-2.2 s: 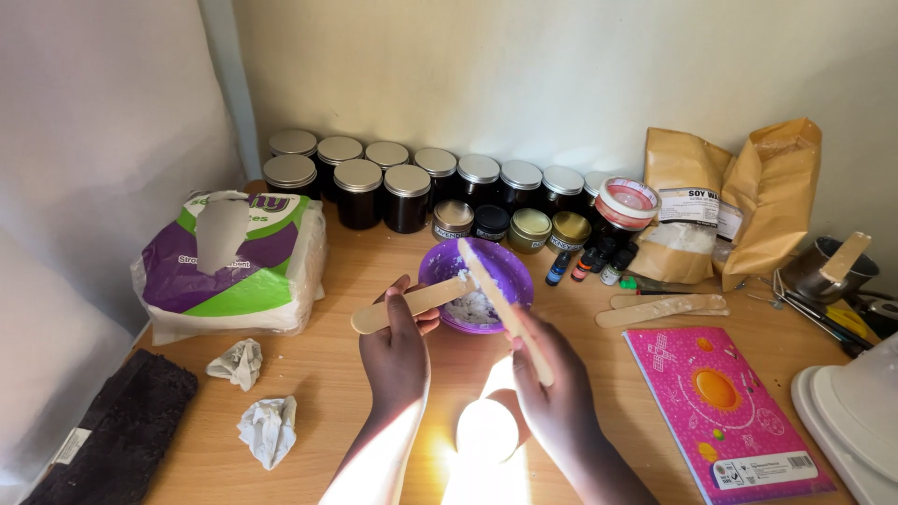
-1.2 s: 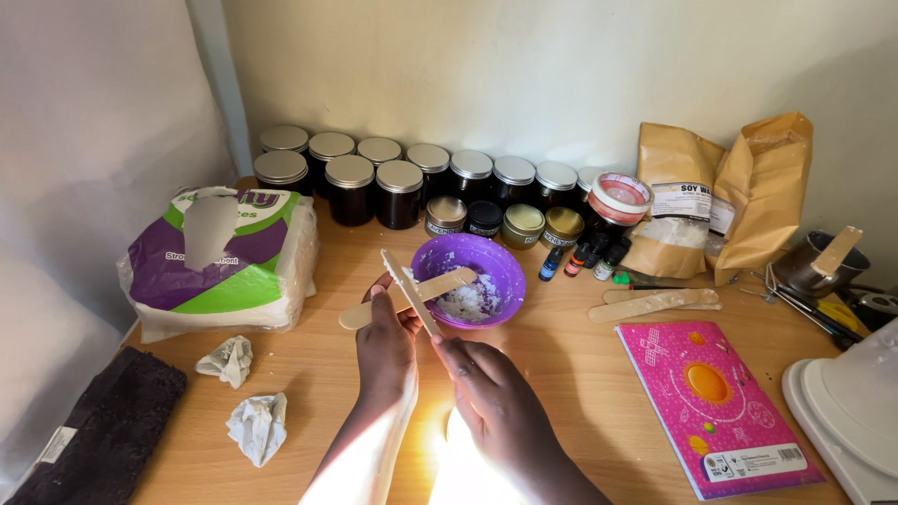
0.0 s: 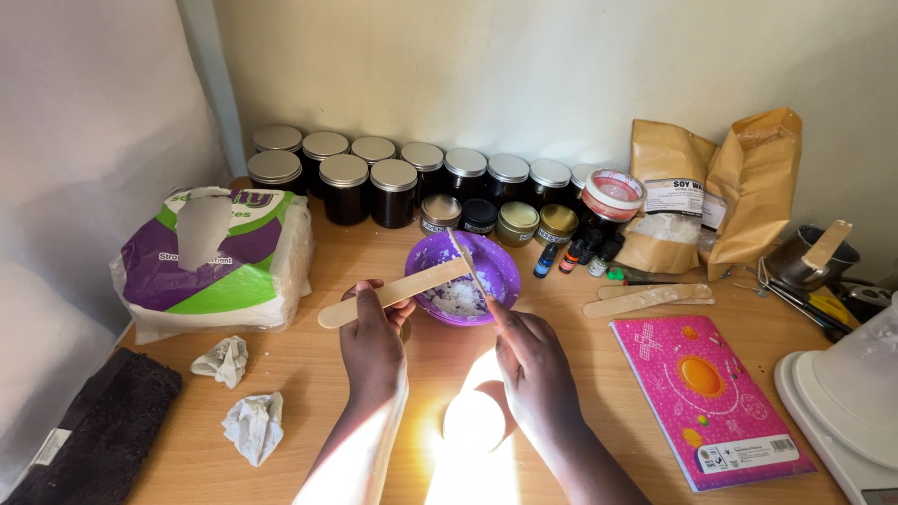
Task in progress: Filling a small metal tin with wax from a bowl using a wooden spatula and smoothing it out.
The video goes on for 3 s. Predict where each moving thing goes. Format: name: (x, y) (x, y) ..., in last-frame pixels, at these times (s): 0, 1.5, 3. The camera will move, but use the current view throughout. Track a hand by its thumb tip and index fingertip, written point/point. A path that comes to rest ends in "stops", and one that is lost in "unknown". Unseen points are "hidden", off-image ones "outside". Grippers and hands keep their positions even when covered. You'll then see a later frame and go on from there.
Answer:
left hand: (361, 286)/(385, 287) (376, 282)/(394, 290) (379, 302)/(372, 296)

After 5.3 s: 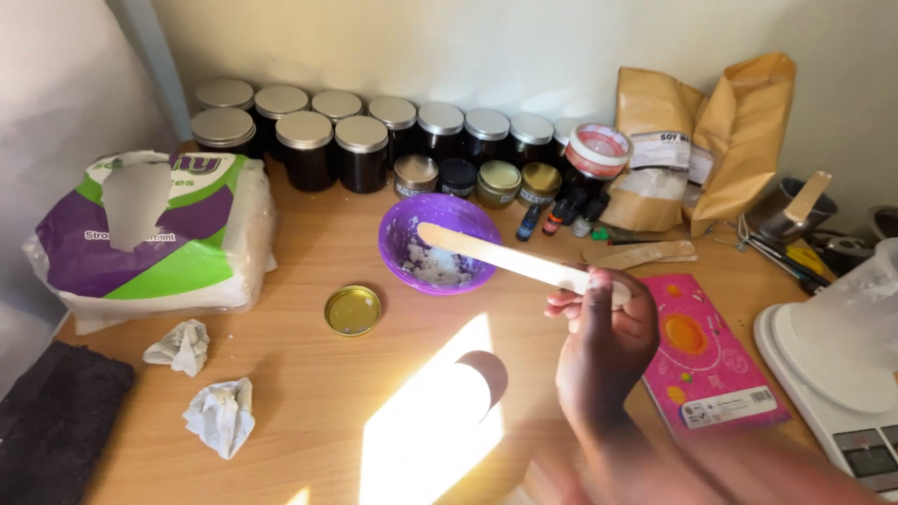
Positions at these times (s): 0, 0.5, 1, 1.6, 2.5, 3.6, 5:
wooden spatula: (522, 262) (523, 270) (539, 265) (596, 306) (595, 321) (617, 322) (581, 342)
small gold tin of white wax: (459, 394) (459, 394) (459, 394) (467, 392) (491, 380) (510, 383) (507, 382)
right hand: (600, 276)/(591, 276) (598, 279)/(594, 276) (619, 268)/(610, 272) (684, 275)/(672, 277) (669, 266)/(649, 273) (687, 268)/(674, 276) (630, 281)/(626, 289)

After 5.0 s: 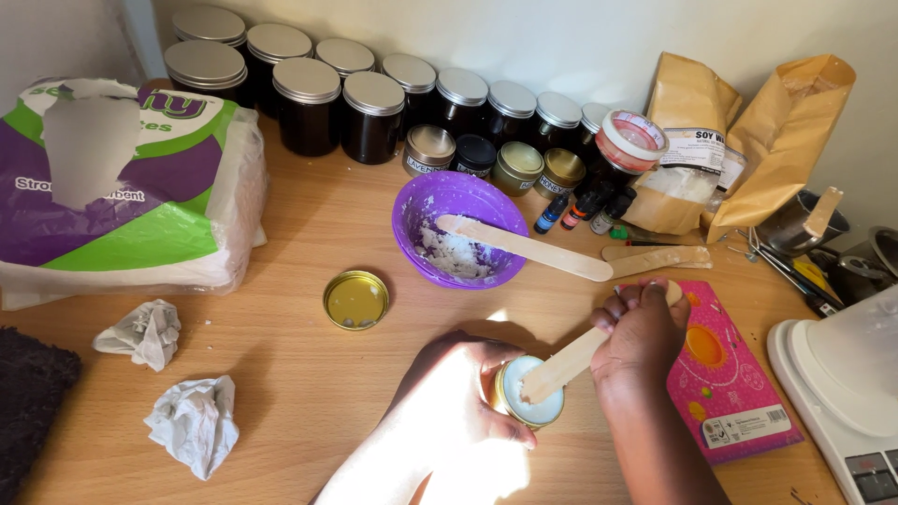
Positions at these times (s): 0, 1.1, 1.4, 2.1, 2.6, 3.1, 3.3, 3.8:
wooden spatula: (596, 342) (674, 339) (644, 338) (651, 338) (670, 339) (650, 337) (644, 340) (622, 344)
left hand: (529, 447)/(530, 394) (526, 442)/(533, 376) (528, 444)/(533, 389) (512, 429)/(533, 375) (528, 446)/(534, 369) (528, 444)/(530, 380) (525, 444)/(538, 375) (527, 446)/(537, 377)
right hand: (655, 281)/(651, 289) (775, 287)/(761, 300) (725, 282)/(715, 289) (714, 289)/(728, 294) (764, 283)/(748, 297) (738, 285)/(725, 292) (730, 283)/(716, 294) (689, 287)/(684, 297)

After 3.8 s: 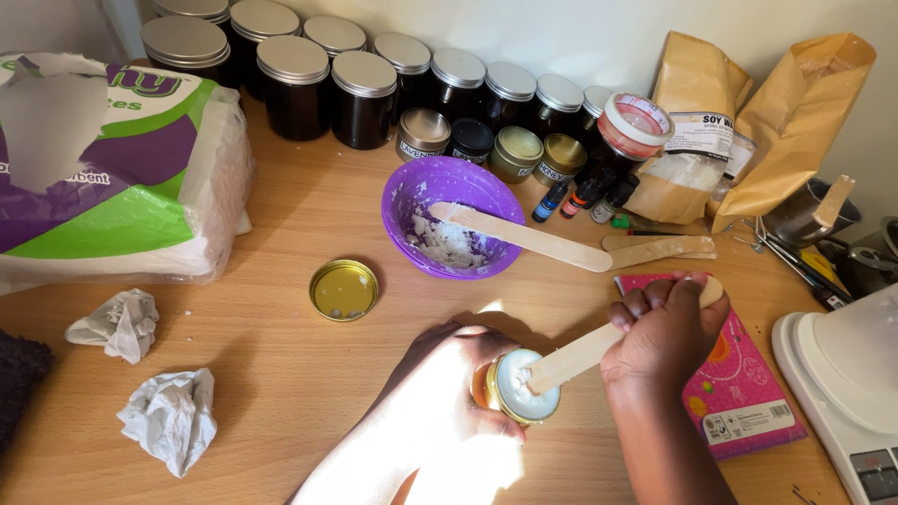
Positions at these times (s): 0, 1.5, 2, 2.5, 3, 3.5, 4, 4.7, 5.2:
wooden spatula: (620, 337) (691, 333) (676, 331) (648, 327) (602, 333) (668, 327) (682, 329) (624, 326) (614, 329)
left hand: (519, 442)/(531, 370) (516, 434)/(516, 379) (516, 433)/(523, 377) (518, 437)/(519, 381) (516, 438)/(535, 365) (532, 460)/(525, 314) (510, 430)/(512, 382) (517, 429)/(525, 371) (506, 416)/(532, 302)
right hand: (692, 278)/(686, 288) (808, 282)/(787, 292) (781, 277)/(761, 289) (739, 273)/(721, 280) (658, 276)/(659, 285) (760, 279)/(745, 293) (790, 279)/(764, 294) (702, 273)/(690, 281) (675, 277)/(676, 289)

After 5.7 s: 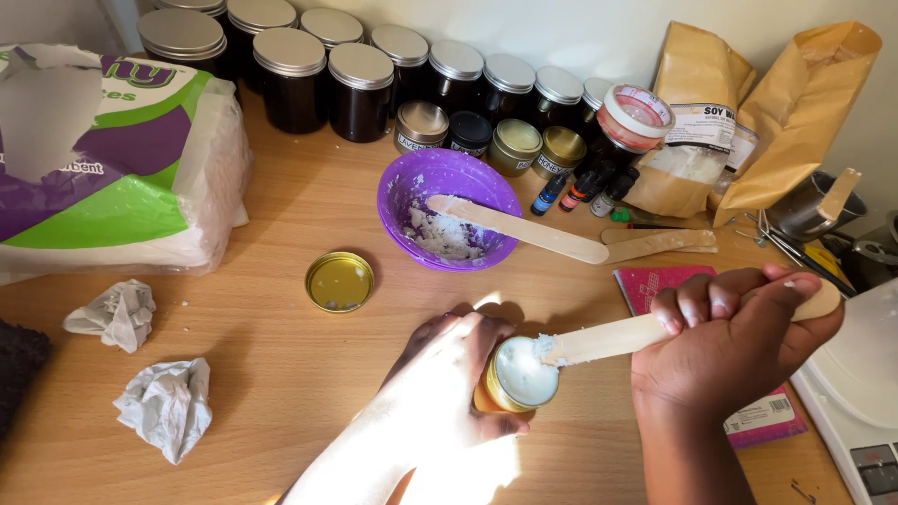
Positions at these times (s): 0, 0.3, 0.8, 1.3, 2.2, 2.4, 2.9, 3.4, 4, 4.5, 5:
wooden spatula: (682, 324) (678, 325) (641, 317) (646, 319) (658, 315) (638, 311) (663, 321) (659, 324) (610, 313) (661, 325) (646, 324)
small gold tin of white wax: (521, 373) (520, 371) (520, 371) (519, 372) (520, 378) (521, 379) (521, 382) (518, 382) (518, 394) stops
left hand: (526, 431)/(517, 360) (517, 421)/(530, 349) (514, 425)/(532, 346) (492, 407)/(517, 317) (512, 429)/(528, 355) (512, 424)/(523, 367) (511, 435)/(505, 378) (511, 438)/(518, 366) (503, 430)/(547, 372) (513, 440)/(509, 391) (507, 453)/(526, 383)
right hand: (805, 280)/(771, 284) (797, 280)/(769, 291) (742, 268)/(713, 276) (740, 263)/(717, 273) (780, 271)/(741, 278) (739, 255)/(705, 264) (769, 264)/(739, 279) (765, 275)/(735, 286) (688, 244)/(663, 255) (769, 270)/(741, 279) (738, 263)/(714, 273)

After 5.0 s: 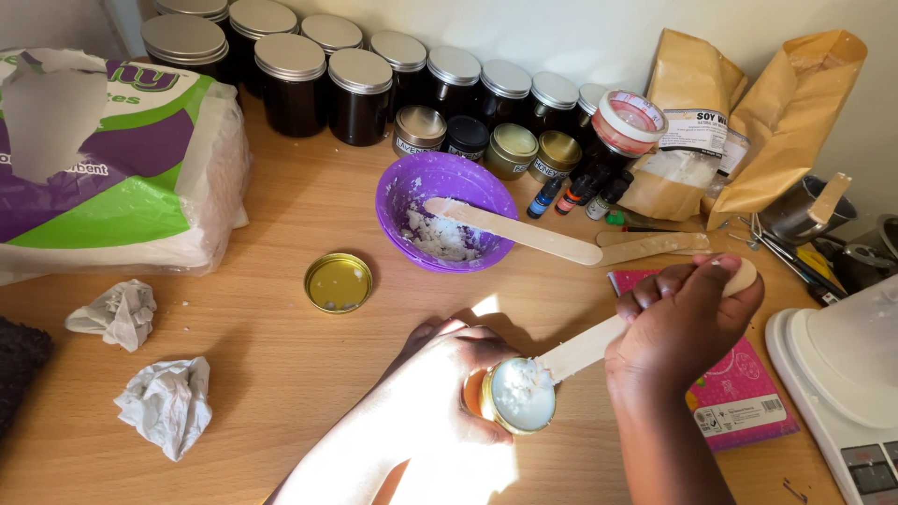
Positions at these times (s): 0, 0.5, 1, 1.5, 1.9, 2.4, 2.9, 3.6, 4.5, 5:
wooden spatula: (640, 323) (608, 309) (640, 301) (584, 237) (560, 240) (559, 247) (582, 250) (558, 268) (571, 251) (540, 271)
small gold tin of white wax: (518, 394) (519, 397) (511, 364) (457, 186) (452, 186) (453, 189) (456, 190) (449, 186) stops
left hand: (504, 450)/(523, 381) (505, 445)/(532, 383) (510, 407)/(516, 334) (428, 213)/(461, 147) (414, 215)/(451, 142) (401, 214)/(459, 147) (410, 211)/(462, 150) (405, 211)/(459, 148) (429, 203)/(463, 151) (402, 211)/(462, 147)
right hand: (729, 263)/(706, 273) (693, 237)/(665, 245) (716, 253)/(714, 248) (648, 255)/(643, 263) (621, 260)/(614, 266) (612, 259)/(595, 274) (641, 261)/(621, 271) (596, 313)/(601, 306) (614, 287)/(619, 285) (559, 319)/(567, 308)

